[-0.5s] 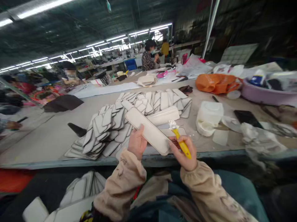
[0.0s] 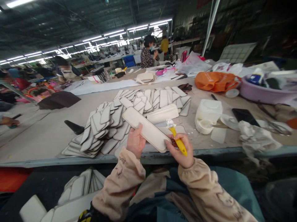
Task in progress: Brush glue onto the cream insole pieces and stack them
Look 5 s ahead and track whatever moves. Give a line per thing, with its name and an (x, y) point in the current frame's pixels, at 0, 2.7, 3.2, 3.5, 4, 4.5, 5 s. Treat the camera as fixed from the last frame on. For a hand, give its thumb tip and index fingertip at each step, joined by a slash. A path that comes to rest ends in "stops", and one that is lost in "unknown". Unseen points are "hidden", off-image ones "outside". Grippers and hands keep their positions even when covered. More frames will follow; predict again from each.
yellow glue brush: (178, 141) hidden hidden hidden (180, 133) (154, 128) (181, 127)
dark-edged cream insole piece: (147, 129) outside outside outside hidden hidden hidden
left hand: (142, 124)/(141, 121) outside outside outside (137, 147)/(138, 142) (143, 139)/(145, 136) (143, 139)/(145, 136)

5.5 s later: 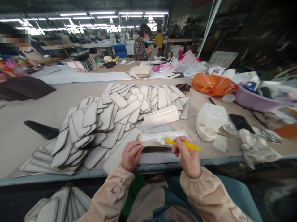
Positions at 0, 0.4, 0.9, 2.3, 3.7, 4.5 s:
yellow glue brush: (179, 144) (168, 143) (207, 142) (238, 140) (227, 137) (200, 134)
thin cream insole strip: hidden hidden hidden (158, 118) (161, 118) (167, 137)
left hand: (141, 148)/(143, 147) (141, 149)/(143, 147) (140, 148)/(143, 146) (141, 118)/(140, 120) (144, 115)/(144, 115) (145, 134)/(144, 129)
right hand: (178, 140)/(175, 142) (166, 139)/(164, 144) (206, 137)/(202, 143) (239, 137)/(232, 137) (224, 135)/(219, 134) (191, 135)/(196, 134)

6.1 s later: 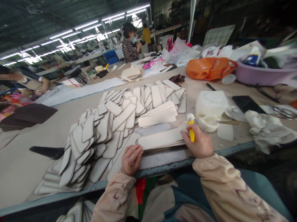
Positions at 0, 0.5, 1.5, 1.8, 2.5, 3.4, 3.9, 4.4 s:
yellow glue brush: (191, 129) (193, 130) (193, 129) (193, 129) (170, 139) (195, 131) (217, 131) (228, 128)
dark-edged cream insole piece: (161, 139) (161, 139) (161, 139) (161, 139) (161, 139) (161, 139) (171, 143) (192, 171)
left hand: (140, 153)/(143, 148) (140, 153)/(143, 147) (140, 143)/(138, 139) (140, 143)/(138, 139) (141, 143)/(136, 139) (141, 142)/(135, 137) (153, 147)/(151, 130) (180, 174)/(181, 174)
right hand: (183, 132)/(187, 129) (187, 133)/(188, 130) (186, 133)/(189, 130) (186, 133)/(188, 130) (163, 148)/(166, 143) (188, 136)/(190, 131) (199, 138)/(210, 131) (214, 135)/(223, 128)

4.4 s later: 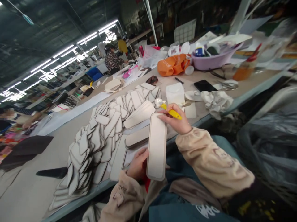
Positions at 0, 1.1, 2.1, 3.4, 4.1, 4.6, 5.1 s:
yellow glue brush: (169, 110) (162, 119) (160, 120) (159, 121) (159, 121) (157, 121) (156, 121)
dark-edged cream insole piece: (157, 146) (158, 156) (157, 149) (157, 151) (150, 151) (103, 125) (102, 122)
left hand: (150, 151)/(154, 152) (157, 157)/(163, 156) (155, 161)/(159, 152) (151, 146)/(156, 144) (137, 145)/(144, 144) (94, 120)/(99, 119) (120, 134)/(115, 125)
right hand: (161, 117)/(168, 111) (154, 127)/(161, 120) (152, 128)/(159, 121) (152, 125)/(158, 123) (152, 125)/(158, 121) unknown

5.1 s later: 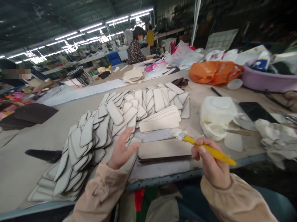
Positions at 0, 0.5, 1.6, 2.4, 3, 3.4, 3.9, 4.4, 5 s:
yellow glue brush: (203, 147) (168, 157) (202, 150) (196, 148) (235, 146) (192, 153) (230, 145) (245, 142) (218, 136)
thin cream insole strip: hidden hidden hidden hidden hidden hidden hidden (159, 122) (171, 145)
left hand: (137, 139)/(133, 126) (147, 160)/(140, 142) (146, 159)/(138, 141) (147, 159)/(138, 141) (146, 161)/(138, 140) (145, 158)/(139, 141) (139, 151)/(137, 140) (144, 125)/(141, 126) (144, 141)/(142, 141)
right hand: (201, 148)/(196, 144) (165, 158)/(163, 156) (195, 146)/(194, 148) (192, 143)/(192, 149) (229, 142)/(226, 143) (191, 149)/(189, 154) (224, 141)/(220, 143) (242, 138)/(235, 139) (206, 141)/(213, 136)

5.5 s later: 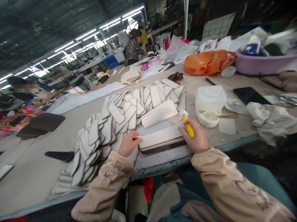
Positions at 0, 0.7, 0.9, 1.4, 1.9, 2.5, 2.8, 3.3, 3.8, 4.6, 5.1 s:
yellow glue brush: (187, 124) (187, 125) (186, 125) (187, 125) (187, 125) (186, 124) (187, 124) (188, 124) (173, 131) (183, 134) (183, 133)
left hand: (142, 139)/(139, 136) (140, 147)/(138, 141) (142, 153)/(144, 147) (142, 152)/(145, 148) (142, 152)/(145, 148) (142, 152)/(145, 148) (142, 151)/(145, 148) (143, 151)/(145, 148) (142, 151)/(145, 148) (143, 151)/(146, 148) (144, 147)/(143, 136)
right hand: (179, 128)/(183, 124) (180, 128)/(182, 124) (179, 128)/(183, 124) (179, 130)/(183, 124) (181, 130)/(183, 124) (183, 130)/(183, 124) (183, 130)/(182, 124) (183, 131)/(183, 124) (170, 138)/(168, 134) (177, 141)/(180, 136) (177, 140)/(180, 136)

